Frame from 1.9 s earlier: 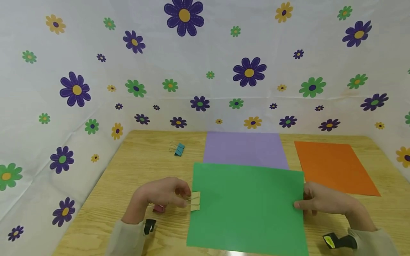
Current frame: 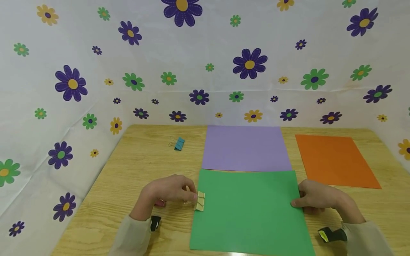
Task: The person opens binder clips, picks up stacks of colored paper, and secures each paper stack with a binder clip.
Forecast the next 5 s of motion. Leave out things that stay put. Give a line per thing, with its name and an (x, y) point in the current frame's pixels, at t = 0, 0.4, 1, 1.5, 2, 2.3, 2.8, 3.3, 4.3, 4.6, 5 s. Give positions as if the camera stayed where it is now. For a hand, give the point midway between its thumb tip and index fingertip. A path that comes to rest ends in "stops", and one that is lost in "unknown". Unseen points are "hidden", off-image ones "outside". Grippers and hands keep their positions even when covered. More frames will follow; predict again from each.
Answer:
left hand: (191, 193) (192, 190) (192, 187) (191, 188) (191, 188) (190, 189) stops

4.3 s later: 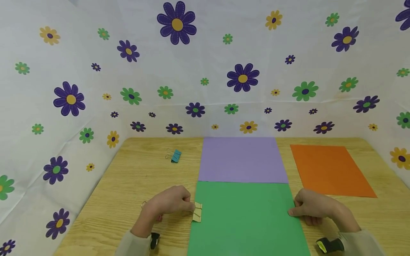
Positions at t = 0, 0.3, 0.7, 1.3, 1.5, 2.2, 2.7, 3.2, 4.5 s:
pink binder clip: (159, 218) (159, 218) (159, 218) (159, 218) (159, 218) (159, 218) (159, 218) (159, 209) (167, 180)
left hand: (184, 202) (185, 202) (184, 201) (169, 190) (160, 188) (154, 196) (156, 201) (151, 203) (159, 174)

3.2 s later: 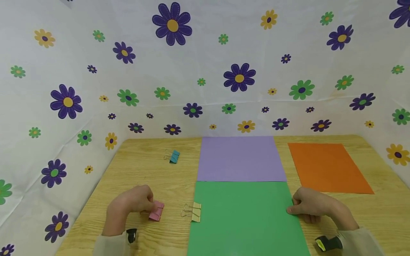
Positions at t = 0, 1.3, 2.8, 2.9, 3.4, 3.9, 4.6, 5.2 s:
pink binder clip: (156, 210) (164, 181) (177, 175) (178, 176) (179, 179) stops
left hand: (150, 204) (157, 175) (166, 177) stops
right hand: (281, 207) (282, 206) (276, 190) (273, 183) (263, 157) (261, 162) stops

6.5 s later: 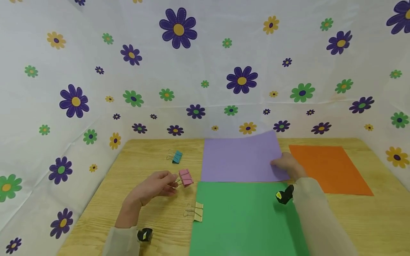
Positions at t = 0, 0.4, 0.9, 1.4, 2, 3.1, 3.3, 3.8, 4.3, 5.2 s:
pink binder clip: (186, 177) (185, 177) (185, 177) (183, 177) (181, 174) (178, 154) (176, 155) (172, 153) (173, 152) (176, 153)
purple paper stack: (243, 159) (244, 158) (244, 158) (246, 157) (246, 157) (250, 156) (249, 159) (251, 156) (252, 155) (255, 154)
left hand: (172, 178) (171, 177) (171, 177) (170, 176) (165, 175) (164, 155) (162, 155) stops
right hand: (266, 159) (269, 158) (268, 158) (268, 157) (270, 156) (271, 152) (271, 155) (272, 152) (273, 152) (275, 152)

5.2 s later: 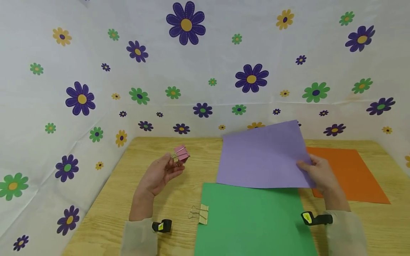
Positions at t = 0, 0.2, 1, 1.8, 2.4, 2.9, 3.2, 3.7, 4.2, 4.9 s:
pink binder clip: (181, 153) (182, 153) (184, 155) (189, 157) stops
left hand: (167, 157) (168, 158) (169, 158) (175, 158) stops

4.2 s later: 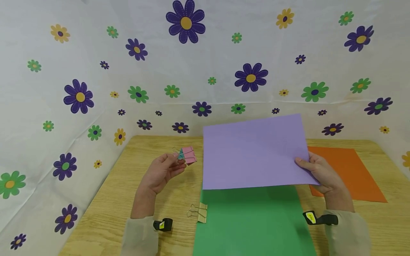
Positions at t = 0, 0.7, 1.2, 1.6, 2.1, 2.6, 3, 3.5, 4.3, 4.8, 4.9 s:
pink binder clip: (189, 155) (190, 155) (193, 156) (195, 158) (198, 159) (199, 160) stops
purple paper stack: (256, 153) (255, 153) (255, 154) (255, 154) (255, 154) (254, 155) (253, 157) (253, 157) (251, 158) stops
left hand: (174, 155) (177, 155) (179, 156) (179, 156) (180, 158) (181, 158) (182, 159) stops

